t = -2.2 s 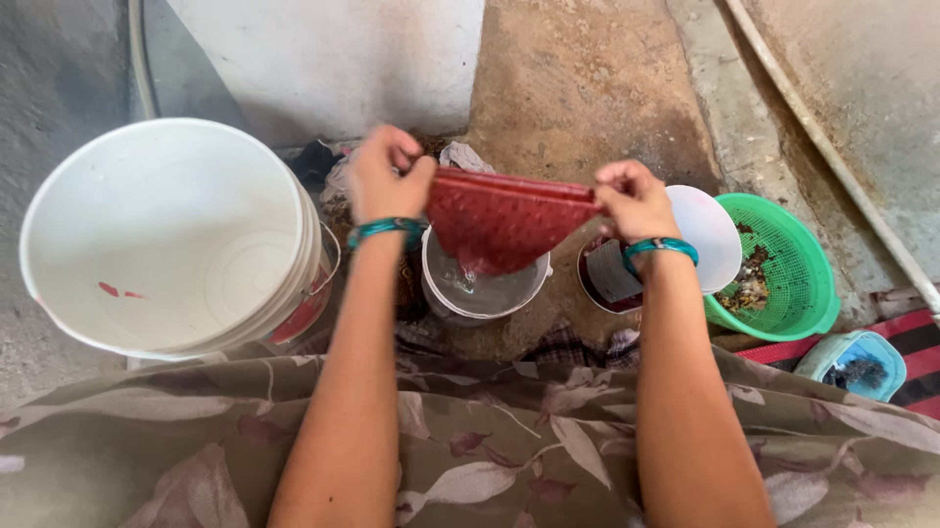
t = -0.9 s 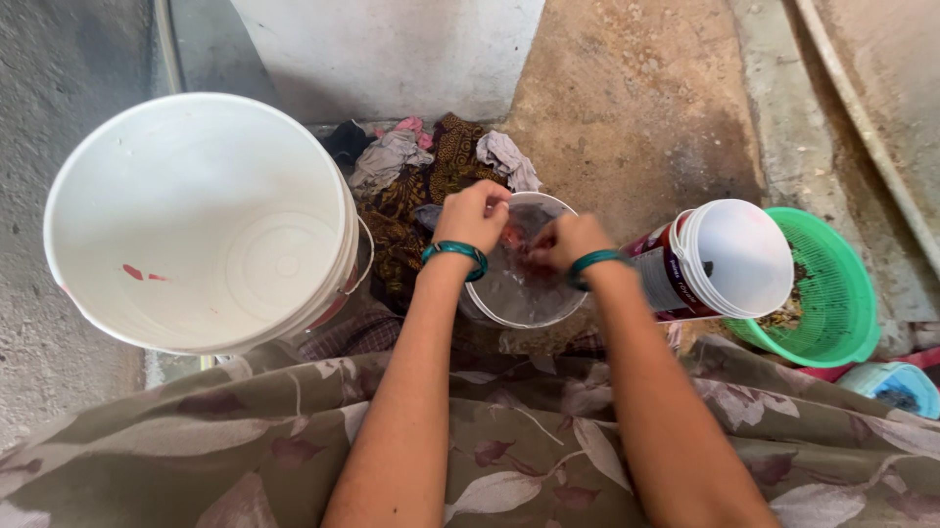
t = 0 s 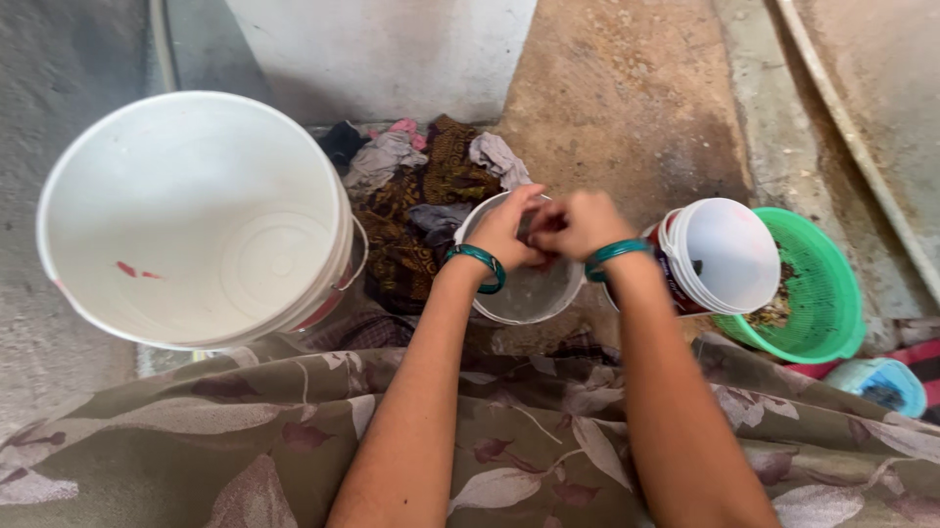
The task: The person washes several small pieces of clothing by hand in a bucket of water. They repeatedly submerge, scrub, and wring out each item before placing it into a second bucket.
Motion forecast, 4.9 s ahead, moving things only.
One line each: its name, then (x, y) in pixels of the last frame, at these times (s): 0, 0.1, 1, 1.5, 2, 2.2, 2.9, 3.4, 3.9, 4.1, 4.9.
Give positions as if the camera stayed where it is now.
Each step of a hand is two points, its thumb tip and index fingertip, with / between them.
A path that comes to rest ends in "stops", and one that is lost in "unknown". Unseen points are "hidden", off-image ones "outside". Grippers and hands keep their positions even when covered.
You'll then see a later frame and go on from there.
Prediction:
small red cloth garment: (540, 235) (553, 232) (524, 228) (566, 208) (530, 235) (525, 230) (579, 235) (570, 246) (561, 256) (557, 260) (605, 233)
left hand: (546, 251)/(545, 191) (565, 255)/(562, 205) (516, 184)/(532, 199) (585, 219)/(582, 223) (525, 250)/(513, 250) (532, 251)/(512, 229) (601, 254)/(590, 257) (530, 263)/(527, 255) (568, 261)/(535, 214) (572, 267)/(568, 264) (628, 263)/(618, 257)
right hand: (535, 243)/(534, 225) (554, 224)/(550, 207) (531, 232)/(521, 207) (584, 158)/(534, 185) (516, 194)/(518, 209) (516, 190)/(515, 199) (605, 139)/(581, 126) (552, 175)/(553, 177) (522, 183)/(495, 173) (506, 204)/(484, 225) (671, 110)/(627, 113)

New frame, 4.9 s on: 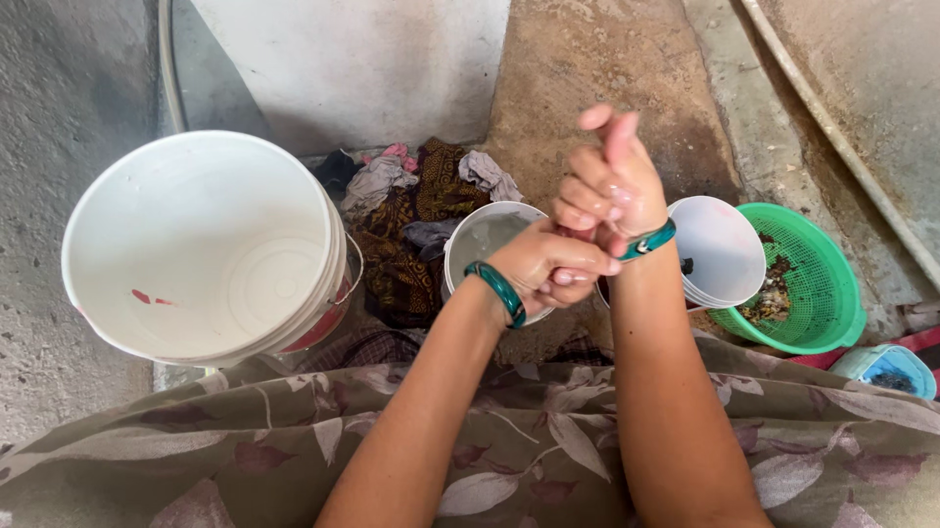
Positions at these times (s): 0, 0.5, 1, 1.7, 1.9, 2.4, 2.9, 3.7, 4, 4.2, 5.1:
small red cloth garment: (583, 235) (534, 233) (539, 227) (545, 218) (558, 199) (590, 227) (536, 239) (530, 279) (571, 212) (601, 211) (606, 231)
left hand: (607, 261)/(598, 257) (551, 252)/(531, 231) (531, 254)/(501, 236) (536, 246)/(518, 217) (563, 236)/(557, 238) (607, 247)/(607, 262) (552, 259)/(534, 243) (554, 268)/(546, 284) (558, 209)/(614, 205) (581, 191)/(638, 176) (643, 279)/(630, 269)
right hand: (634, 116)/(592, 123) (513, 154)/(501, 164) (528, 184)/(524, 188) (569, 146)/(545, 160) (615, 137)/(563, 133) (607, 183)/(595, 176) (530, 181)/(525, 172) (486, 237)/(461, 264) (558, 200)/(619, 127) (617, 212)/(692, 164) (506, 143)/(471, 170)

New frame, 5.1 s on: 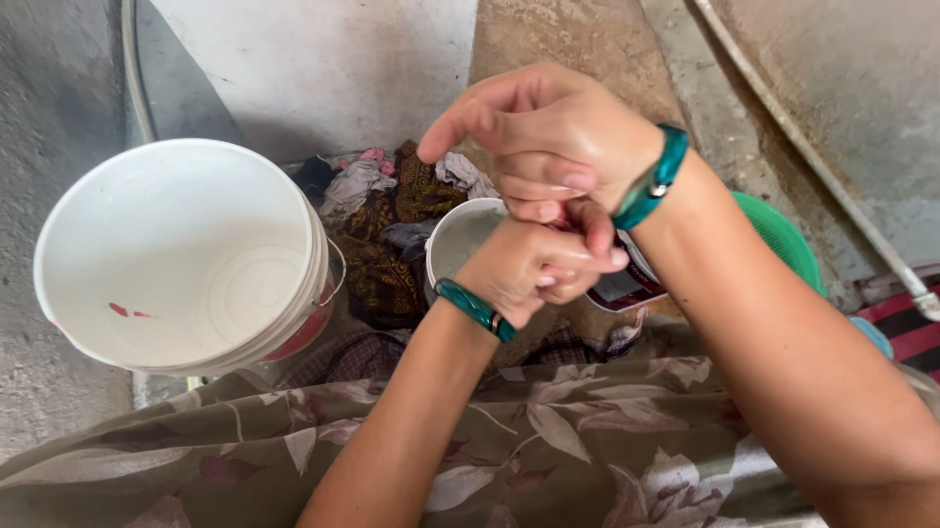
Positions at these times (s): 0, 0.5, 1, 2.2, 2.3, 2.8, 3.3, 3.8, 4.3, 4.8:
small red cloth garment: (576, 220) hidden hidden (660, 249) stops
small dark grey cloth garment: (407, 239) (407, 239) (407, 239) (407, 239) (407, 239) (417, 245) (423, 133) (508, 209) (496, 264) (486, 263)
left hand: (611, 260)/(598, 251) (534, 218)/(520, 204) (502, 251)/(480, 237) (394, 239)/(378, 218) (396, 249)/(376, 213) (411, 262)/(393, 248) (431, 159)/(430, 131) (445, 188)/(448, 161) (470, 264)/(487, 227) (481, 286)/(477, 263)
right hand: (474, 135)/(443, 162) (435, 156)/(426, 136) (444, 190)/(445, 168) (510, 223)/(518, 204) (489, 246)/(498, 208) (485, 277)/(491, 203) (468, 221)/(488, 143) (529, 211)/(532, 194) (504, 244)/(489, 221) (486, 277)/(483, 269)

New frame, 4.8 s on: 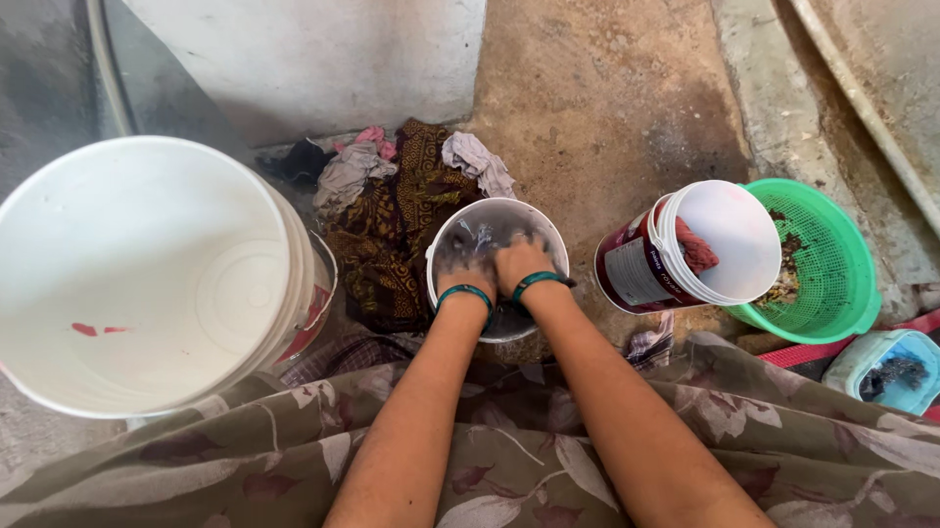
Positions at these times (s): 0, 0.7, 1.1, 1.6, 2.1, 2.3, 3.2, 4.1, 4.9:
small dark grey cloth garment: (496, 257) (518, 259) (513, 232) (503, 248) (509, 278) (510, 262) (488, 250) (515, 244) (566, 207)
left hand: (490, 277)/(488, 249) (498, 248)/(500, 210) (484, 209)/(471, 196) (480, 280)/(480, 275) (501, 253)/(494, 242) (490, 239)/(476, 220) (457, 196)/(451, 192) (469, 208)/(463, 200) (554, 266)/(548, 255)
right hand: (496, 269)/(493, 258) (510, 213)/(499, 189) (548, 218)/(552, 190) (508, 294)/(497, 278) (524, 257)/(528, 237) (547, 229)/(551, 209) (494, 266)/(476, 239) (516, 259)/(499, 221) (598, 195)/(584, 157)

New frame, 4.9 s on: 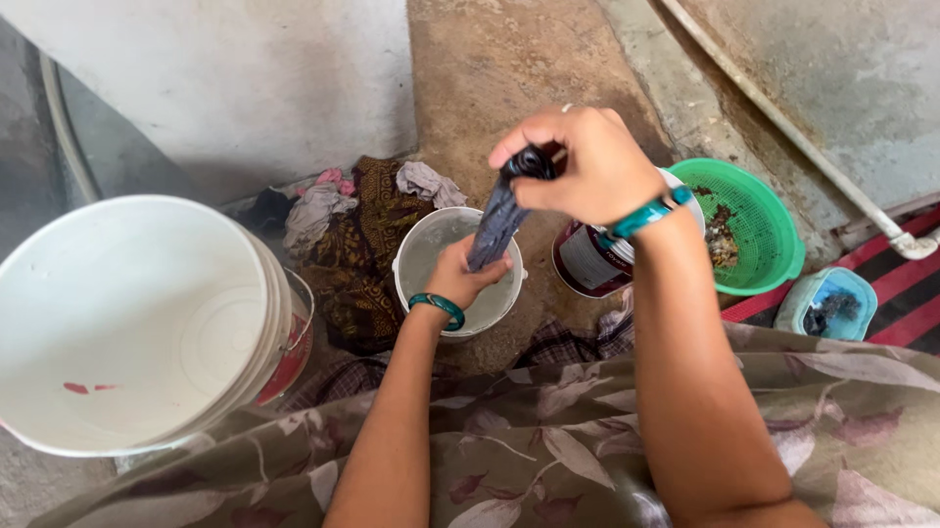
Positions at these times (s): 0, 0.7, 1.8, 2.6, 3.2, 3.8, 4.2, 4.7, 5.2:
small dark grey cloth garment: (504, 208) (434, 243) (474, 260) (539, 224) (520, 217) (503, 212) (561, 203) (486, 227) (478, 247)
left hand: (510, 267)/(503, 258) (443, 206)/(448, 210) (482, 268)/(462, 257) (562, 228)/(567, 226) (500, 268)/(480, 269) (488, 178)/(526, 214) (565, 185)/(585, 194) (502, 221)/(478, 204) (483, 246)/(450, 231)
right hand: (521, 189)/(501, 159) (478, 208)/(471, 182) (449, 210)/(467, 208) (538, 120)/(513, 104) (469, 187)/(476, 184) (536, 165)/(495, 150) (573, 102)/(554, 76) (445, 157)/(422, 163) (467, 194)/(455, 191)

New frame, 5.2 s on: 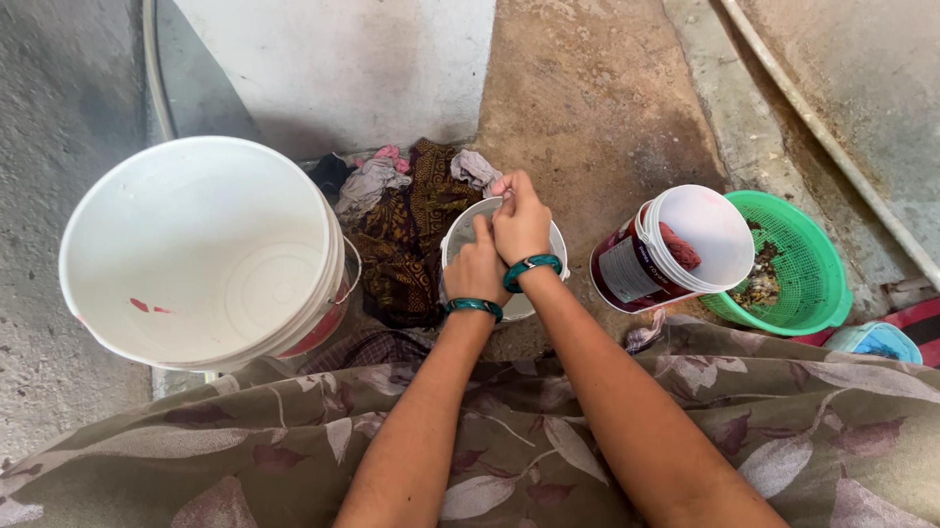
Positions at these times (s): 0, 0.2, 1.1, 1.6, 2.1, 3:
small dark grey cloth garment: (510, 245) (506, 251) (553, 214) (588, 188) (554, 247) (516, 232)
left hand: (515, 244)/(485, 225) (521, 246)/(488, 216) (553, 217)/(606, 213) (570, 180)/(681, 130) (586, 195)/(656, 142) (531, 230)/(505, 218)
right hand: (508, 190)/(498, 186) (504, 193)/(495, 171) (659, 86)/(491, 148) (714, 95)/(671, 124) (608, 67)/(602, 118) (486, 145)/(474, 168)

